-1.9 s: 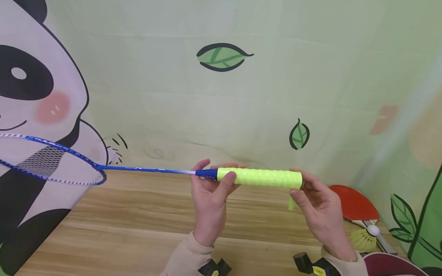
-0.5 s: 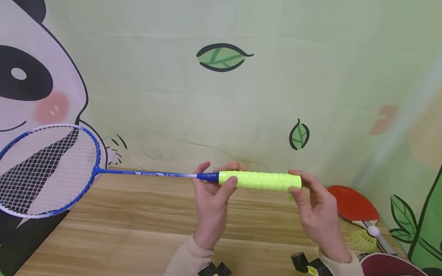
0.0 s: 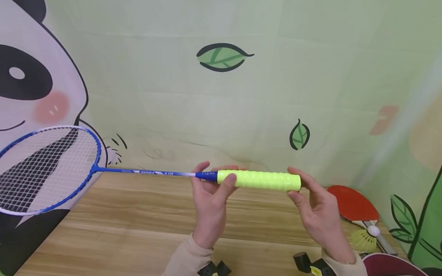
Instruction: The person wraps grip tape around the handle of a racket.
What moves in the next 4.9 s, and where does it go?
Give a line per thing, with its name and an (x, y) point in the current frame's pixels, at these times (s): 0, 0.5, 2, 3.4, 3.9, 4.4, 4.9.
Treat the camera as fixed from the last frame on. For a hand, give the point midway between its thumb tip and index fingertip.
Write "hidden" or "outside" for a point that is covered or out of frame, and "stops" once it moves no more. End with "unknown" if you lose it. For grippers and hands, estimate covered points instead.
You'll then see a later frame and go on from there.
blue and white badminton racket: (151, 172) (150, 173) (149, 169) (147, 168) (154, 173) (173, 193) (201, 222)
neon yellow grip tape: (259, 180) (260, 182) (259, 183) (256, 186) (263, 190) (273, 207) (290, 230)
left hand: (219, 165) (220, 167) (219, 167) (217, 166) (222, 171) (240, 189) (249, 228)
right hand: (281, 178) (280, 180) (278, 182) (275, 185) (266, 191) (257, 202) (276, 223)

